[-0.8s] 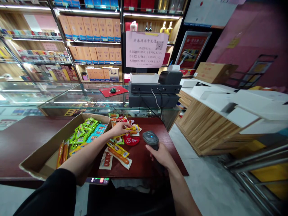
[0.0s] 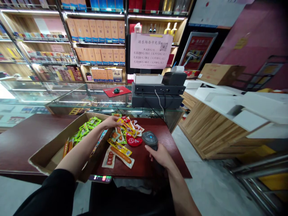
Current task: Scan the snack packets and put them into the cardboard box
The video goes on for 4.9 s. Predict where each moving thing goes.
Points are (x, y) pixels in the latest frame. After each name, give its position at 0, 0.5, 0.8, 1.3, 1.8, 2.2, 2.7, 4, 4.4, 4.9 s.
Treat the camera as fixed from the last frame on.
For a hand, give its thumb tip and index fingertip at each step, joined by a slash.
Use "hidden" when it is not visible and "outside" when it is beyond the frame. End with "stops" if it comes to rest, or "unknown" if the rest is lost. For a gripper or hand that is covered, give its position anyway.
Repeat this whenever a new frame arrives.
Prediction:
gray handheld barcode scanner: (151, 142) (151, 141) (150, 141) (140, 136) (122, 136) (131, 136) (147, 139) stops
long yellow sausage packet: (126, 127) (128, 125) (128, 125) (93, 121) (61, 151) (67, 154) (67, 154) hidden hidden hidden
long yellow sausage packet: (121, 148) (121, 148) (121, 148) (121, 148) (121, 148) (121, 148) (122, 149) (127, 129) stops
left hand: (124, 126)/(123, 124) (122, 124)/(120, 121) (122, 124)/(120, 121) (90, 125)/(85, 124) (62, 146)/(55, 147) (98, 132)/(95, 131) (120, 143)/(124, 144) (122, 131)/(123, 128) (121, 128)/(121, 126) (121, 128)/(122, 126)
right hand: (146, 146)/(149, 147) (145, 146)/(148, 147) (145, 146)/(148, 148) (134, 141)/(138, 143) (117, 142)/(121, 143) (125, 141)/(129, 143) (142, 145)/(145, 146) stops

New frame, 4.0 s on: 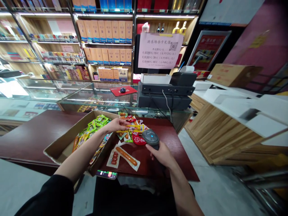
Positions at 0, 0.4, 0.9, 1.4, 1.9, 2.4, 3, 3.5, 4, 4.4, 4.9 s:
gray handheld barcode scanner: (152, 140) (151, 139) (152, 139) (143, 128) (123, 125) (146, 116) (152, 116) (149, 117) (146, 119) stops
long yellow sausage packet: (133, 128) (134, 126) (134, 126) (117, 120) (78, 144) (73, 144) stops
long yellow sausage packet: hidden hidden hidden (125, 127) (125, 127) (125, 127) (126, 129) (122, 116) (122, 117) (127, 119) (127, 116)
left hand: (129, 129)/(130, 126) (128, 127)/(128, 125) (128, 127)/(128, 125) (113, 121)/(112, 120) (74, 135)/(71, 135) (123, 126)/(121, 124) (129, 136)/(128, 128) (121, 115)/(119, 116) (124, 112)/(124, 113) (127, 124)/(128, 119) (125, 118)/(123, 117)
right hand: (147, 145)/(149, 146) (146, 145)/(149, 146) (147, 144)/(150, 146) (137, 135)/(140, 135) (119, 132)/(122, 131) (143, 121)/(145, 122) (149, 121)/(149, 119) (147, 123)/(147, 122) (144, 125)/(143, 124) stops

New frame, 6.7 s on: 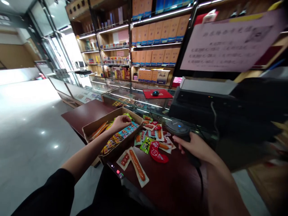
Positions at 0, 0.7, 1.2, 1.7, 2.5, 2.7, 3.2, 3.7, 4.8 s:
gray handheld barcode scanner: (180, 131) (188, 131) (181, 132) (166, 133) (164, 136) (164, 136) (164, 136) (164, 137) (178, 132)
long yellow sausage packet: (159, 133) (160, 133) (152, 126) (140, 128) (135, 133) (134, 132) (135, 132) (119, 123) hidden
left hand: (132, 123)/(130, 122) (164, 143)/(164, 135) (146, 122)/(145, 124) (136, 119)/(135, 119) (143, 129)/(145, 124) (142, 130)/(143, 125) (141, 130)/(142, 128) (126, 120)/(126, 118) (140, 149)/(143, 144)
right hand: (172, 137)/(177, 139) (182, 137)/(184, 138) (176, 138)/(179, 140) (162, 140)/(164, 140) (160, 142)/(160, 141) (160, 143)/(159, 141) (161, 144)/(160, 144) (159, 143)/(161, 144) (171, 139)/(171, 139)

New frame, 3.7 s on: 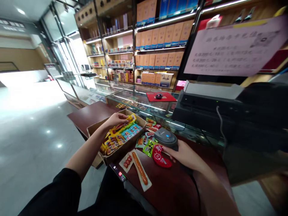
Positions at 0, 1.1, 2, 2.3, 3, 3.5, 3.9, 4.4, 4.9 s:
gray handheld barcode scanner: (167, 140) (182, 136) (185, 136) (183, 137) (181, 138) (180, 138) (180, 138) (177, 139) (169, 141)
long yellow sausage packet: (140, 169) (140, 169) (154, 141) (152, 136) (151, 125) (151, 126) (151, 126) (127, 118) (104, 130)
left hand: (129, 122)/(129, 120) (143, 152)/(146, 146) (157, 140)/(156, 143) (155, 138)/(155, 139) (147, 126)/(146, 125) (146, 127)/(145, 125) (146, 127)/(146, 126) (125, 121)/(122, 120) (104, 126)/(102, 126)
right hand: (163, 147)/(165, 147) (175, 142)/(175, 143) (179, 142)/(182, 147) (177, 142)/(177, 141) (176, 144)/(174, 140) (174, 144)/(173, 142) (174, 143)/(174, 143) (171, 145)/(173, 146) (164, 147)/(167, 147)

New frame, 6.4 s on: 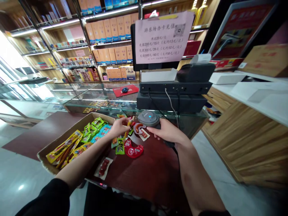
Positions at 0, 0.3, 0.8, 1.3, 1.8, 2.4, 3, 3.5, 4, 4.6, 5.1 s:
gray handheld barcode scanner: (150, 121) (143, 125) (139, 127) (139, 127) (137, 129) (137, 128) (133, 131) (141, 124) (156, 120) (157, 120) (143, 127)
long yellow sausage packet: (127, 127) (112, 124) (109, 138) (105, 128) (110, 126) (109, 125) (56, 139) hidden hidden hidden hidden
small yellow snack packet: (144, 134) (144, 134) (144, 134) (144, 134) (144, 134) (144, 134) (144, 134) (144, 134) (144, 134) (145, 136) (119, 126)
left hand: (130, 128)/(131, 125) (110, 121)/(109, 119) (117, 133)/(120, 131) (108, 131)/(109, 125) (108, 129)/(110, 123) (109, 128)/(109, 124) (60, 139)/(59, 135) (85, 131)/(84, 128) (130, 131)/(131, 128) (143, 138)/(147, 137) (121, 125)/(122, 124)
right hand: (147, 129)/(148, 128) (140, 133)/(141, 129) (136, 135)/(139, 135) (136, 135)/(138, 134) (135, 137)/(136, 135) (134, 136)/(136, 134) (129, 140)/(132, 137) (136, 133)/(142, 135) (151, 127)/(153, 128) (153, 127)/(154, 128) (140, 134)/(139, 130)

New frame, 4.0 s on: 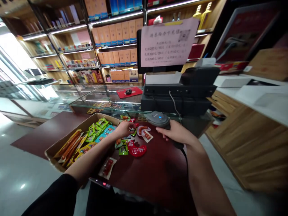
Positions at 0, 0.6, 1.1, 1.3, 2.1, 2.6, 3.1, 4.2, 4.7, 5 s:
gray handheld barcode scanner: (160, 122) (161, 121) (148, 128) (141, 132) (141, 131) (141, 130) (136, 134) (151, 123) (155, 123) (155, 122)
small yellow snack packet: (147, 136) (149, 137) (124, 127) (120, 125) (121, 125) (121, 125) (85, 141) hidden hidden hidden
left hand: (134, 132)/(135, 129) (147, 139)/(150, 138) (126, 125)/(127, 125) (123, 125)/(123, 122) (123, 125)/(118, 124) (123, 125)/(119, 124) (85, 135)/(86, 136) (126, 133)/(127, 131) (131, 133)/(135, 132) (127, 130)/(129, 128)
right hand: (156, 128)/(158, 130) (158, 128)/(159, 129) (145, 135)/(144, 131) (140, 140)/(137, 134) (139, 138)/(138, 135) (139, 137)/(139, 135) (132, 142)/(134, 140) (147, 130)/(151, 133) (151, 129)/(153, 130) (151, 129)/(153, 130)

